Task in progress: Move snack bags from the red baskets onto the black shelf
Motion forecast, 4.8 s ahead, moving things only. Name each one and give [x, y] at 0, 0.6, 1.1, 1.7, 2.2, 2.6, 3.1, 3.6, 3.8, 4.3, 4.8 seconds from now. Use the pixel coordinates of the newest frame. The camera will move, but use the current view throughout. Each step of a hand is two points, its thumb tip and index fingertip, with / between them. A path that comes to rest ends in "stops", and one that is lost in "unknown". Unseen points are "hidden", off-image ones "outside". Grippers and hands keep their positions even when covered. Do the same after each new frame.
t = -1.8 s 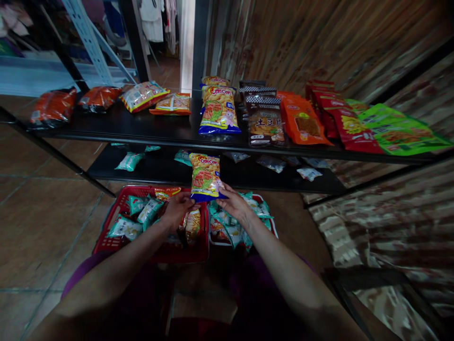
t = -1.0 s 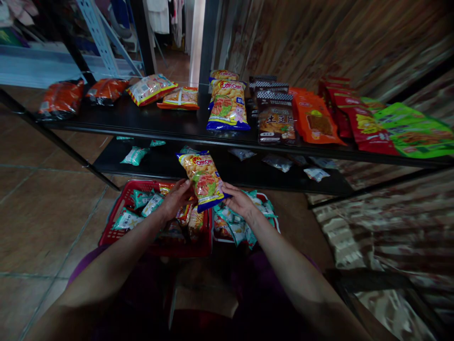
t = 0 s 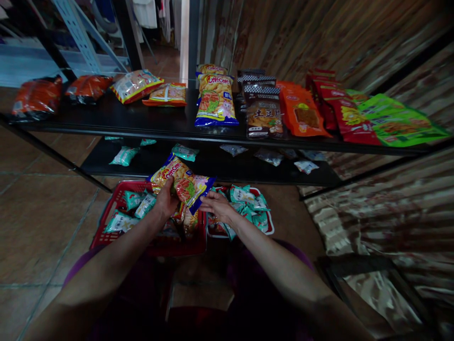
yellow snack bag with blue edges: [182, 183] [185, 186] [175, 185] [176, 183] [189, 172] [183, 169] [198, 197] [201, 204] [201, 205] [204, 202] [205, 196]
left hand: [173, 178]/[181, 176] [162, 171]/[172, 171] [155, 170]/[166, 168] [155, 170]/[162, 165] [176, 178]/[184, 179] [180, 181]/[182, 176] [186, 199]/[191, 193] unknown
right hand: [199, 198]/[201, 197] [201, 202]/[200, 197] [197, 205]/[196, 199] [209, 190]/[206, 190] [216, 184]/[218, 183] [209, 192]/[210, 188] [220, 173]/[214, 177] [227, 168]/[226, 177] [234, 165]/[229, 173] [224, 174]/[228, 181] [226, 173]/[227, 175]

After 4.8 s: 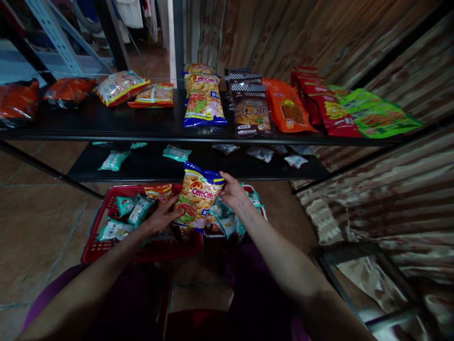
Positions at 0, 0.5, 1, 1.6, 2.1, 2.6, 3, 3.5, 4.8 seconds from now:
yellow snack bag with blue edges: [198, 197] [194, 198] [182, 193] [197, 192] [203, 187] [203, 193] [196, 187] [177, 177] [180, 188]
left hand: [185, 212]/[187, 198] [180, 206]/[185, 197] [191, 209]/[193, 214] [181, 197]/[191, 196] [191, 206]/[193, 197] [187, 214]/[188, 196] [183, 209]/[184, 197] [176, 199]/[177, 191] [152, 180]/[154, 176]
right hand: [217, 173]/[219, 174] [220, 168]/[216, 169] [205, 180]/[199, 188] [212, 177]/[208, 180] [217, 173]/[214, 176] [219, 173]/[219, 176] [217, 169]/[212, 173] [197, 195]/[196, 184] [198, 198]/[202, 192]

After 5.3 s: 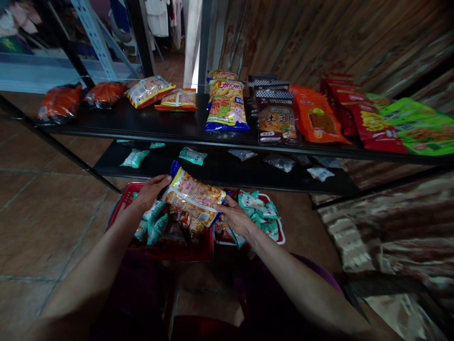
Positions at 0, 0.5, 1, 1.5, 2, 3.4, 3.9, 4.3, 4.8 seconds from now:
yellow snack bag with blue edges: [194, 196] [194, 194] [194, 194] [193, 194] [195, 196] [192, 187] [195, 193] [197, 195] [209, 188]
right hand: [212, 205]/[215, 196] [222, 193]/[222, 191] [225, 191]/[230, 193] [220, 194]/[223, 187] [226, 189]/[231, 192] [220, 194]/[223, 196] [204, 210]/[203, 191] [200, 227]/[203, 191] [215, 195]/[220, 182]

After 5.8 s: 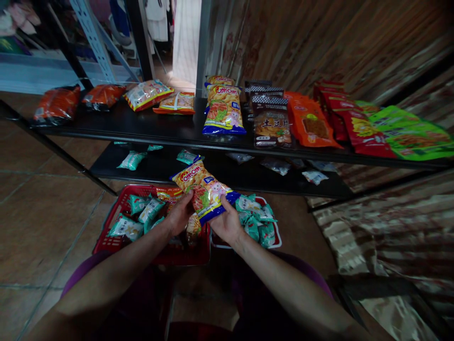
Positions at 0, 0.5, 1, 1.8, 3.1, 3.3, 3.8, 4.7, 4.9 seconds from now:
yellow snack bag with blue edges: [205, 189] [195, 191] [208, 205] [211, 209] [203, 187] stops
left hand: [194, 190]/[200, 189] [191, 197]/[188, 188] [203, 216]/[199, 195] [208, 217]/[203, 195] [193, 202]/[193, 190] [192, 205]/[193, 198] [191, 210]/[193, 204] [192, 210]/[194, 200] [191, 204]/[194, 197]
right hand: [219, 195]/[210, 188] [224, 188]/[220, 186] [226, 185]/[225, 185] [228, 182]/[228, 189] [215, 198]/[215, 195] stops

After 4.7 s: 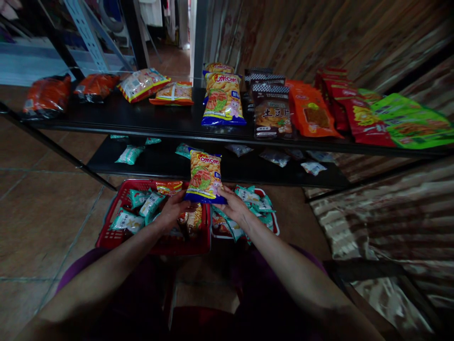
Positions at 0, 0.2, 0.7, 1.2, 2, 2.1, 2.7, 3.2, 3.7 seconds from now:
yellow snack bag with blue edges: [205, 176] [205, 178] [202, 192] [205, 188] [221, 149] [223, 148] [232, 114] [232, 97] [231, 98]
left hand: [193, 201]/[195, 192] [192, 195]/[195, 189] [196, 197]/[197, 187] [201, 198]/[198, 183] [218, 157]/[214, 153] [219, 152]/[212, 149] [234, 126]/[222, 121] [234, 105]/[223, 98] [232, 105]/[222, 95]
right hand: [217, 188]/[217, 185] [217, 191]/[216, 186] [216, 203]/[215, 193] [220, 204]/[217, 190] [236, 167]/[231, 156] [240, 162]/[233, 152] [247, 132]/[240, 125] [245, 113]/[246, 104] [240, 114]/[245, 103]

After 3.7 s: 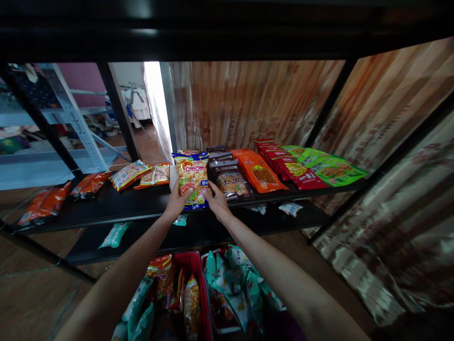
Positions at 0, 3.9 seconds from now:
left hand: [193, 189]/[187, 179] [189, 178]/[188, 178]

